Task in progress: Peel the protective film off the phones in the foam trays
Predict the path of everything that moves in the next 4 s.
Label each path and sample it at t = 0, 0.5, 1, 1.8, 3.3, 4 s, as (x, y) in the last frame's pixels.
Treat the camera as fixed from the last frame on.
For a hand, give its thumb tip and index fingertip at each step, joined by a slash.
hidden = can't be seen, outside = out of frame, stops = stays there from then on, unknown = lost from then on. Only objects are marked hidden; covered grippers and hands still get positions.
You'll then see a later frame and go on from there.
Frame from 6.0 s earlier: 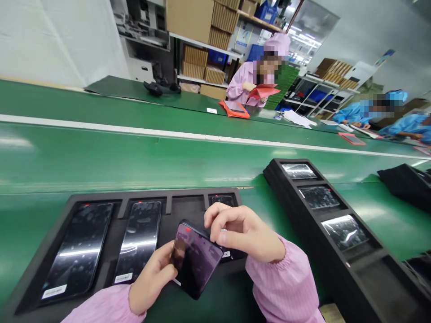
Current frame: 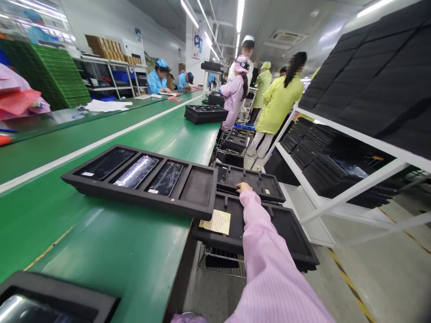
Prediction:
black smartphone: (34, 313) (34, 313) (34, 313) outside outside outside

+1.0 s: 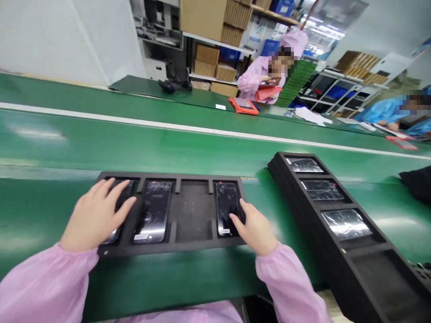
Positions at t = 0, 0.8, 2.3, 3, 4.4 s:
black smartphone: (228, 208) (201, 202) (200, 214) (198, 216) (197, 220)
clear protective film: (228, 208) (201, 202) (200, 212) (205, 218) (192, 218)
right hand: (236, 217)/(240, 203) (190, 198)/(213, 171) (208, 185)/(207, 186) (214, 185)/(217, 187) (213, 188)/(208, 175)

